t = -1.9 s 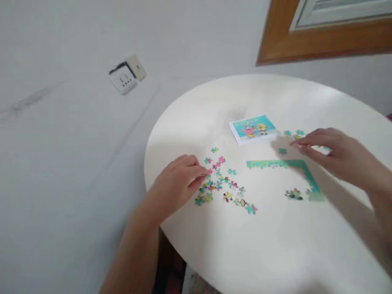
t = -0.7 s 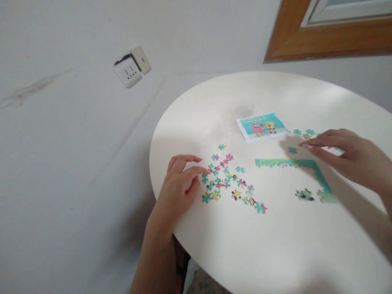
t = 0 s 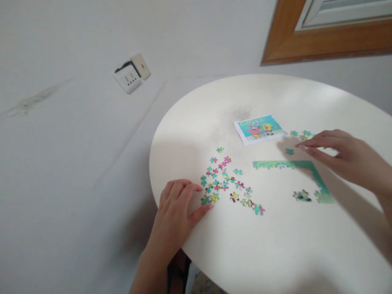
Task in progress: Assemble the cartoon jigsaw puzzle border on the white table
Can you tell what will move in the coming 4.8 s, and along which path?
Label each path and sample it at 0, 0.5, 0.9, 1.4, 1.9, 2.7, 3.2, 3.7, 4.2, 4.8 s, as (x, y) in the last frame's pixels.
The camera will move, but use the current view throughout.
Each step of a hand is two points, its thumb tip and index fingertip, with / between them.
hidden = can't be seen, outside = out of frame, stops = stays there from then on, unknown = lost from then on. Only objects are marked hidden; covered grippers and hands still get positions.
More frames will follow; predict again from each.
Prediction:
teal jigsaw piece: (204, 180) (204, 180) (204, 180) (203, 178) (200, 173) (199, 174) (201, 175) (202, 175) (202, 175) (204, 178)
left hand: (208, 203)/(200, 192) (196, 183)/(199, 177) (193, 177)/(200, 175) (205, 181)/(202, 176) (199, 176)/(200, 173) (193, 172)/(193, 171) (197, 177)/(196, 176) (199, 176)/(198, 176) (202, 176)/(201, 177) (201, 178)/(202, 177)

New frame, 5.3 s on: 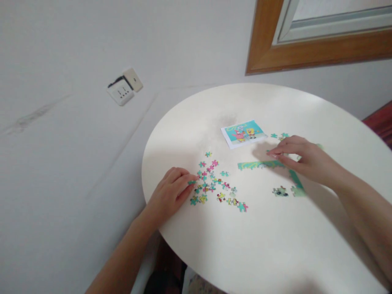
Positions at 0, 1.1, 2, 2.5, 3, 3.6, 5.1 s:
pale green and white jigsaw piece: (233, 192) (232, 190) (275, 170) (289, 172) (294, 178) (285, 178) (219, 186)
left hand: (193, 184)/(198, 181) (227, 194)/(229, 189) (270, 170)/(270, 169) (284, 167)/(290, 171) (287, 173)/(293, 174) (280, 172)/(286, 174) (213, 189)/(218, 184)
right hand: (277, 156)/(268, 158) (239, 189)/(236, 188) (285, 170)/(279, 173) (300, 172)/(293, 176) (302, 176)/(297, 179) (303, 170)/(303, 176) (248, 197)/(233, 198)

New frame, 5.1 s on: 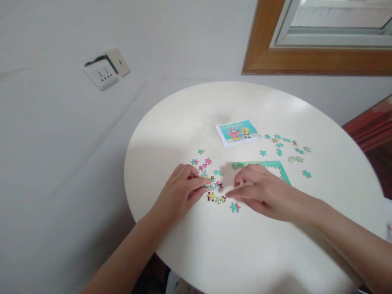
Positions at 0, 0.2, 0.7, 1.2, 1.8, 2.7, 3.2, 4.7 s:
left hand: (205, 188)/(211, 184) (197, 180)/(208, 176) (176, 174)/(187, 168) (180, 177)/(191, 171) (180, 175)/(189, 165) (180, 176)/(191, 167) (180, 177)/(191, 168) (176, 174)/(184, 166)
right hand: (242, 198)/(227, 199) (240, 202)/(223, 200) (236, 205)/(217, 199) (229, 208)/(214, 196) (235, 204)/(219, 194) (206, 216)/(195, 201) (193, 223)/(183, 202) (193, 203)/(193, 198)

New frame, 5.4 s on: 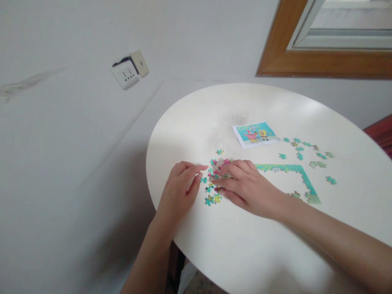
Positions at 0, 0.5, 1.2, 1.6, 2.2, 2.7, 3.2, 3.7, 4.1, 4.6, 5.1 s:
teal jigsaw piece: (205, 180) (205, 180) (205, 180) (205, 180) (203, 178) (200, 171) (322, 177) (320, 185) (315, 184) (308, 190) (305, 192)
left hand: (198, 175)/(207, 168) (198, 175)/(207, 169) (197, 174)/(206, 168) (200, 179)/(197, 174) (204, 182)/(202, 177) (198, 175)/(199, 174) (314, 194)/(316, 188) (301, 186)/(306, 185) (302, 187)/(306, 187) (295, 184)/(296, 187) (291, 185)/(293, 190)
right hand: (222, 191)/(212, 183) (216, 188)/(211, 187) (235, 178)/(224, 173) (248, 192)/(236, 183) (249, 194)/(235, 186) (252, 192)/(239, 183) (317, 176)/(315, 193) (318, 178)/(316, 186) (319, 177)/(321, 187) (321, 187)/(314, 190) (321, 187)/(314, 191)

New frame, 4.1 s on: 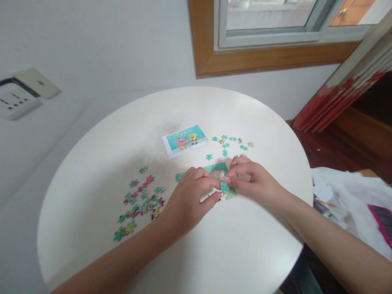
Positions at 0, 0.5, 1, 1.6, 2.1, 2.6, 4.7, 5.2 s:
teal jigsaw piece: (224, 187) (224, 192) (224, 194) (145, 166) (153, 185) stops
left hand: (217, 191)/(220, 190) (215, 189)/(217, 191) (215, 190)/(217, 194) (132, 168)/(135, 169) (148, 183)/(150, 185) (151, 183)/(152, 183) (177, 181)/(183, 172) (178, 170)/(184, 163)
right hand: (224, 179)/(228, 189) (233, 187)/(229, 191) (234, 186)/(231, 191) (234, 184)/(228, 188) (228, 186)/(223, 189) (232, 164)/(227, 166) (256, 146)/(252, 142) (256, 147)/(251, 143)

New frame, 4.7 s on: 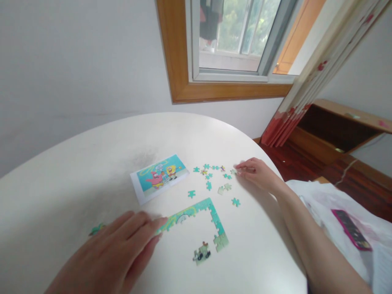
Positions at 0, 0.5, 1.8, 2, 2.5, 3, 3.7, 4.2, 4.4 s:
left hand: (153, 242)/(162, 223) (154, 225)/(163, 211) (150, 219)/(156, 211) (145, 215)/(150, 208) (73, 242)/(96, 220) (82, 233)/(100, 220) (88, 234)/(100, 221) (88, 239)/(100, 226) (91, 236)/(103, 226)
right hand: (240, 173)/(235, 169) (240, 174)/(235, 170) (240, 176)/(233, 171) (241, 174)/(234, 171) (238, 170)/(237, 171) (225, 170)/(226, 171) (226, 172)/(223, 174) (226, 175)/(223, 175) (219, 174)/(213, 174)

